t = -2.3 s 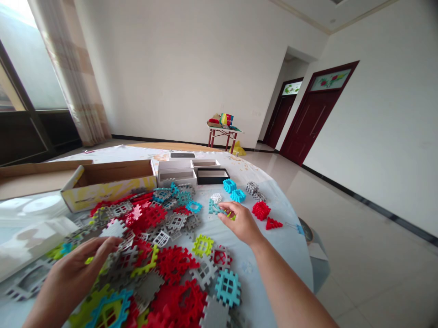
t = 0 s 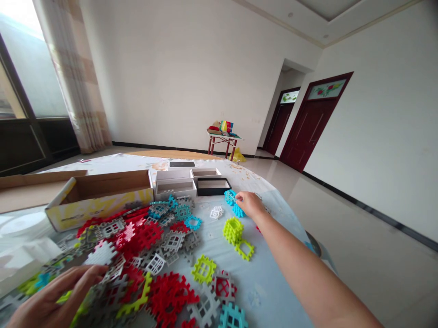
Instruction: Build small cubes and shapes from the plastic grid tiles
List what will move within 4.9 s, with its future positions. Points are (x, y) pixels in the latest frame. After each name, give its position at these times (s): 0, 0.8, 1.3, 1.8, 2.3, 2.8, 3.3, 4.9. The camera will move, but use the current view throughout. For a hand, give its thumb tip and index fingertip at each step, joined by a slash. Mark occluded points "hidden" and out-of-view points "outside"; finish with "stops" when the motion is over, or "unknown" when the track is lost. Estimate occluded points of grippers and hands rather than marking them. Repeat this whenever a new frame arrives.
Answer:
small blue grid tile: (232, 197) (220, 200) stops
blue square frame tile: (193, 222) (193, 222) (193, 222) (193, 222) (189, 222) (186, 240) (184, 251) (243, 201)
right hand: (238, 202)/(235, 199) (225, 200)/(223, 202) (216, 210)/(216, 211) (204, 214)/(202, 210) (190, 227)/(187, 223) (191, 227)/(185, 226) (182, 267)/(183, 239) (243, 205)/(244, 195)

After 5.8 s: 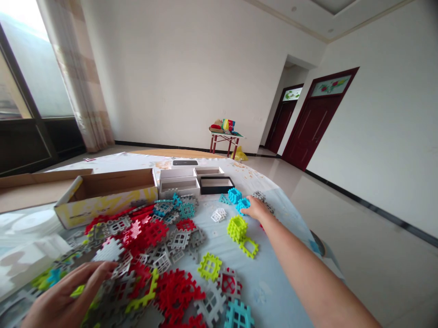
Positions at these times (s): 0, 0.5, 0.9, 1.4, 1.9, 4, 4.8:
gray square grid tile: (198, 238) (198, 238) (198, 238) (192, 243) (195, 247) (256, 199) (258, 199)
right hand: (243, 210)/(246, 200) (240, 205)/(243, 193) (200, 250)/(195, 240) (193, 256)/(183, 242) (195, 255)/(192, 253) (251, 202)/(249, 196) (204, 254)/(198, 252)

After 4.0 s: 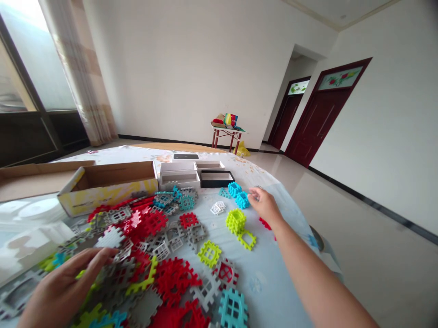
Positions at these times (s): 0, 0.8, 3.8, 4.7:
gray square tile: (197, 234) (195, 239) (263, 195) (267, 201)
right hand: (249, 196)/(248, 190) (201, 245)/(195, 243) (260, 197)/(260, 190) (165, 295)/(161, 270)

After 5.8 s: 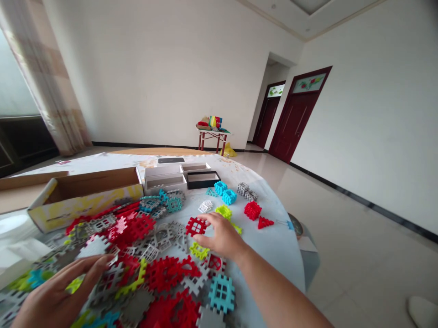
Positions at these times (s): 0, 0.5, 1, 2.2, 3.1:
red square grid tile: (196, 226) (256, 206) hidden (253, 209) (253, 209)
red triangle tile: hidden hidden hidden (193, 234) (201, 243)
right hand: (197, 238)/(198, 217) (255, 207)/(258, 199) (236, 211)/(234, 203) (196, 232)/(190, 228) (196, 254)/(194, 248)

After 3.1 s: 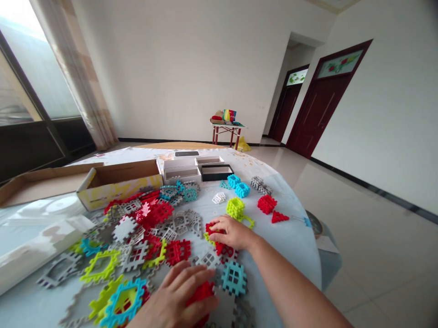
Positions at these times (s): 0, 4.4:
red triangle tile: (214, 231) (275, 218)
left hand: outside/(222, 300) (134, 244)/(138, 228)
right hand: (209, 239)/(208, 235) (279, 211)/(276, 205)

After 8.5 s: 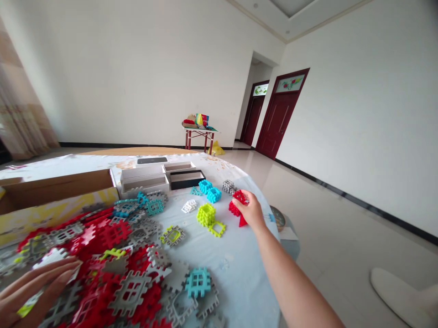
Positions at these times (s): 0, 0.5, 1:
red square tile: (240, 198) (250, 207) (249, 208)
right hand: (234, 200)/(241, 192) (252, 201)/(254, 198) (196, 220)/(192, 213)

